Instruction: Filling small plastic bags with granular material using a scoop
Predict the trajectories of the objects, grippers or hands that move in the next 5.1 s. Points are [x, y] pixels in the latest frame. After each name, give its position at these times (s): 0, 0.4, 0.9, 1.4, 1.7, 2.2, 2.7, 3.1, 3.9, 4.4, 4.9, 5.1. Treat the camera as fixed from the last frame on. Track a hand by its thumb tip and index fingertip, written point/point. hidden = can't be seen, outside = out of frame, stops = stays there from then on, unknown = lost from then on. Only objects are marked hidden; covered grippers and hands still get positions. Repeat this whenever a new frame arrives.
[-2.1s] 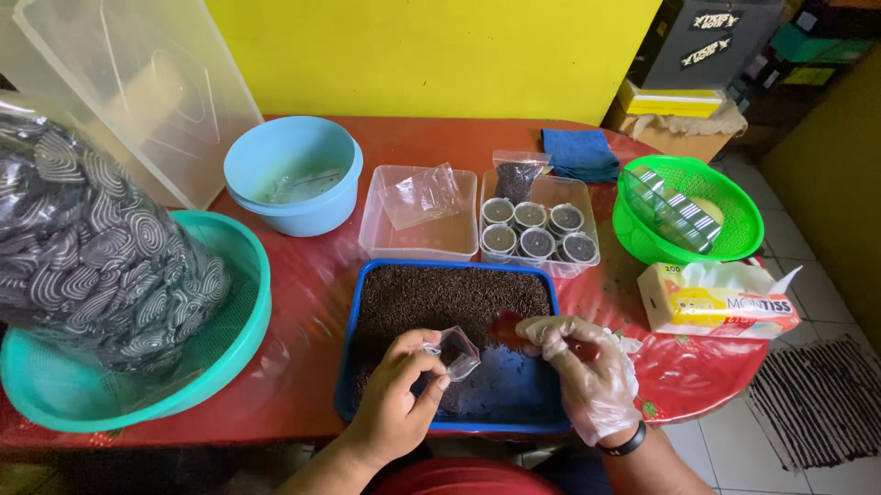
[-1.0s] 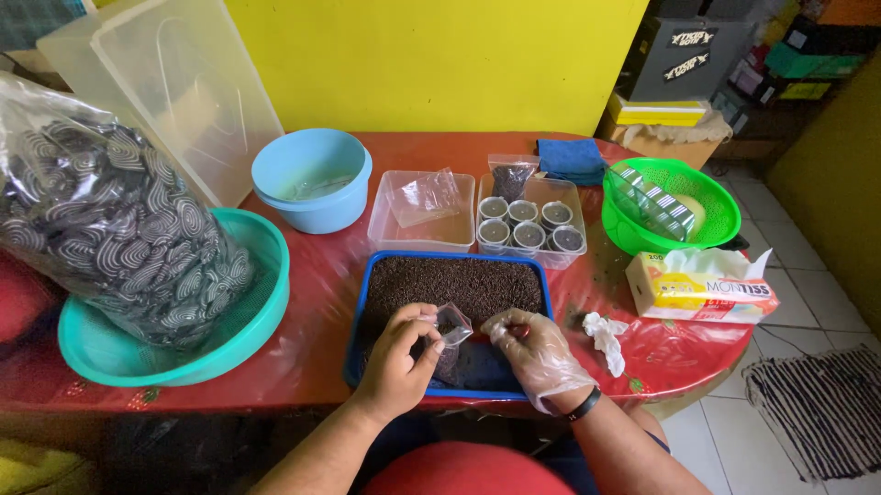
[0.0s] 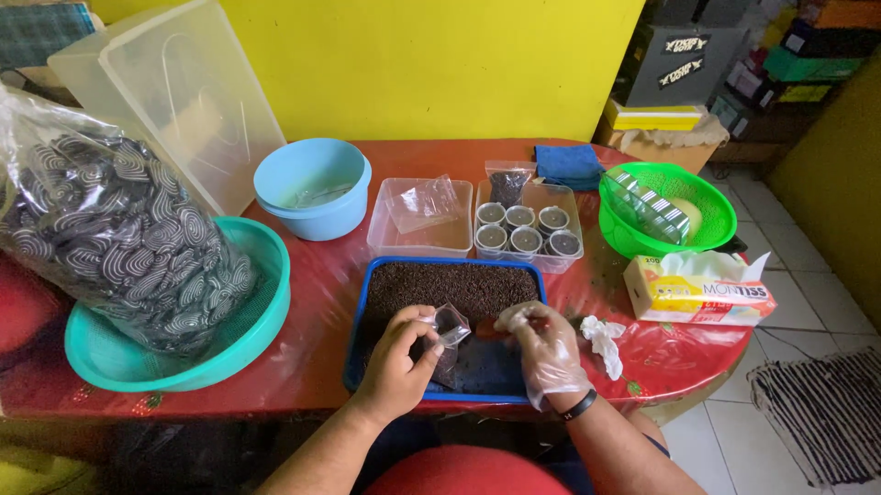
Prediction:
red plastic scoop: [501, 327] [497, 329] [474, 309] [498, 332] [499, 324] [471, 285] [504, 324] [504, 306] [498, 325] [504, 301] [496, 285] [494, 327]
right hand: [513, 320]/[503, 326] [499, 320]/[489, 323] [502, 328]/[490, 327] [498, 322]/[495, 331] [505, 312]/[496, 316] [506, 306]/[491, 305] [513, 320]/[506, 320] [522, 299]/[508, 303] [504, 316]/[501, 324] [518, 289]/[505, 293] [522, 281]/[507, 290] [508, 321]/[498, 324]

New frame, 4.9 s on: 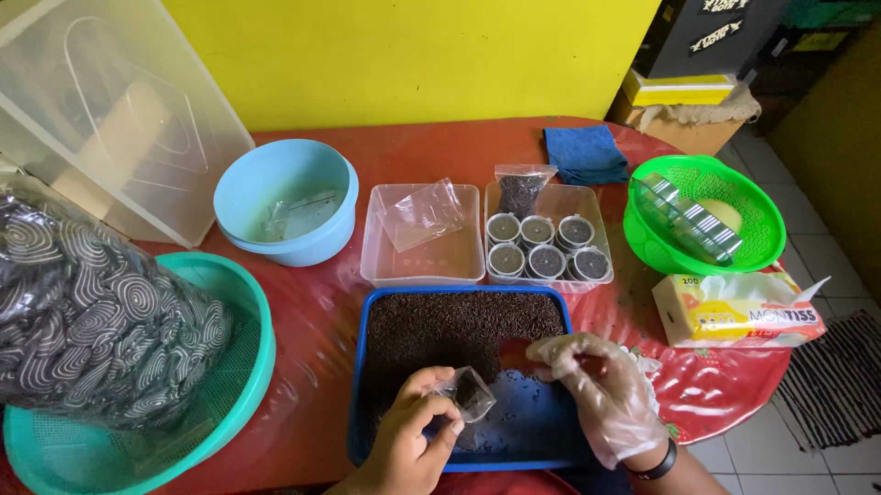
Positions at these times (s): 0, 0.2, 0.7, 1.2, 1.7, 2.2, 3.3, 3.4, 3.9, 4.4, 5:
small clear plastic bag: [467, 399] [468, 397] [467, 399] [467, 400] [455, 414] [444, 421] [394, 441] [396, 441] [397, 445] [431, 444] [448, 450]
red plastic scoop: [527, 356] [518, 385] [525, 362] [526, 354] [529, 369] [532, 376] outside [399, 494] [484, 389] [534, 444] [505, 403]
left hand: [458, 420]/[455, 420] [458, 422]/[457, 420] [458, 420]/[455, 415] [459, 421]/[457, 421] [435, 425]/[434, 424] [443, 418]/[425, 421] [397, 402]/[370, 407] [399, 403]/[371, 411] [400, 402]/[380, 418] [421, 412]/[409, 436] [433, 418]/[428, 435]
right hand: [560, 356]/[540, 359] [535, 378]/[523, 381] [553, 360]/[536, 354] [562, 364]/[545, 365] [547, 379]/[532, 372] [529, 378]/[523, 376] outside outside [494, 402]/[483, 412] [555, 448]/[545, 444] [517, 398]/[511, 407]

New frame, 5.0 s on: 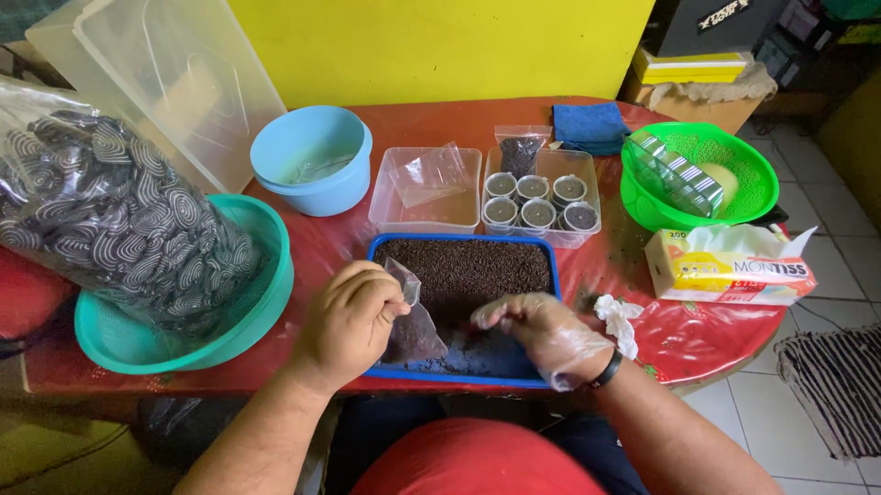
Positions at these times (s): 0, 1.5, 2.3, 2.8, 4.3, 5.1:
small clear plastic bag: [410, 319] [458, 319] [450, 306] [438, 294] [418, 296] [414, 298]
red plastic scoop: [482, 325] [513, 329] [505, 321] [507, 321] [497, 312] [438, 284]
left hand: [399, 291]/[395, 306] [463, 320]/[456, 321] [449, 318]/[443, 295] [420, 287]/[421, 299] [415, 325]/[425, 313] [403, 328]/[423, 312]
right hand: [494, 322]/[487, 328] [520, 333]/[526, 328] [518, 331]/[521, 333] [518, 332]/[523, 335] [507, 318]/[503, 318] [467, 324]/[455, 311]

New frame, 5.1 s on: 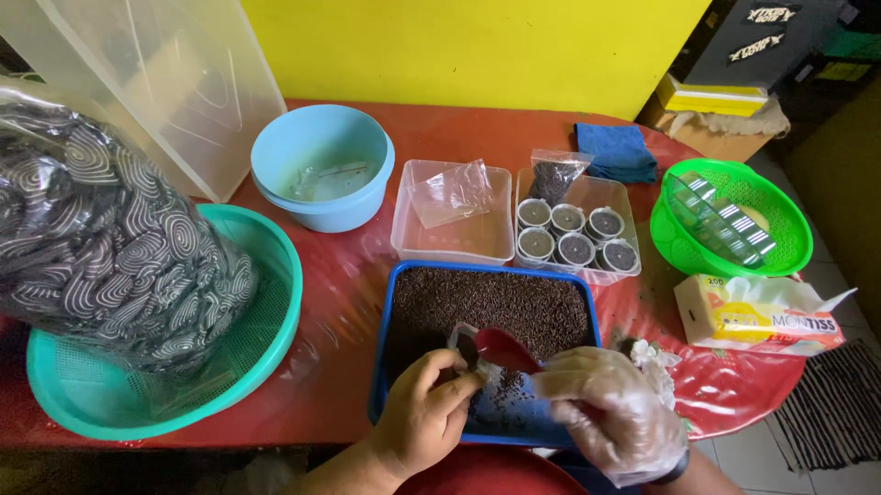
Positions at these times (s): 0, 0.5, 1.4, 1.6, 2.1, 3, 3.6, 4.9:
red plastic scoop: [516, 355] [541, 400] [537, 352] [537, 344] [537, 407] [553, 350] [549, 386] [561, 352]
left hand: [453, 389]/[483, 376] [462, 390]/[484, 377] [470, 389]/[484, 379] stops
right hand: [558, 410]/[539, 390] [561, 392]/[556, 394] [579, 398]/[561, 383] [577, 397]/[562, 376] [558, 403]/[556, 411] [592, 384]/[575, 383] [567, 380]/[559, 377] [589, 370]/[580, 375]

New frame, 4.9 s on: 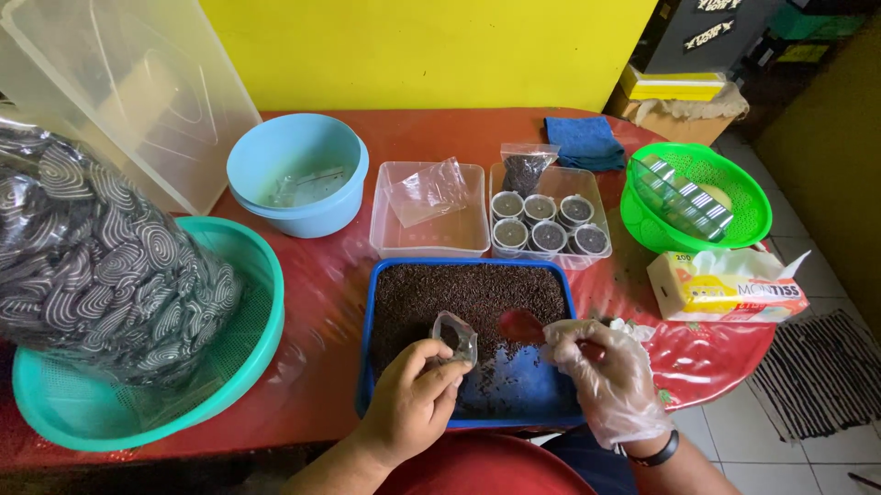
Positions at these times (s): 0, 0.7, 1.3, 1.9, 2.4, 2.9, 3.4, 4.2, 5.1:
red plastic scoop: [533, 330] [533, 344] [501, 334] [532, 360] [538, 338] [514, 326] [519, 351] [499, 331] [512, 343]
right hand: [560, 344]/[553, 351] [546, 351]/[540, 353] [532, 384]/[515, 365] [547, 363]/[541, 359] [555, 346]/[553, 355] [542, 365]/[533, 357] [534, 357]/[525, 350] [532, 379]/[518, 363] [526, 351]/[522, 348]

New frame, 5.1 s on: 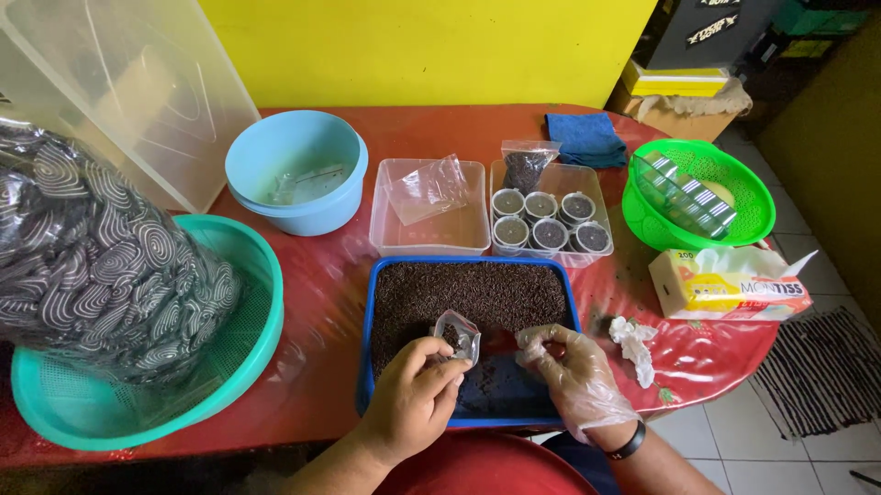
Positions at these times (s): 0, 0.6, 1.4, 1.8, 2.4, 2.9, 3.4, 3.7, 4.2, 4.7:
red plastic scoop: [513, 341] [503, 329] [517, 351] [527, 392] [554, 344] [550, 334] [494, 337] [535, 344] [523, 340] [532, 326]
right hand: [527, 349]/[523, 346] [535, 377]/[522, 361] [540, 354]/[534, 355] [542, 369]/[537, 380] [570, 345]/[561, 337] [574, 339]/[562, 336] [531, 383]/[515, 370] [558, 341]/[546, 338] [545, 338]/[534, 335] [565, 344]/[557, 348]

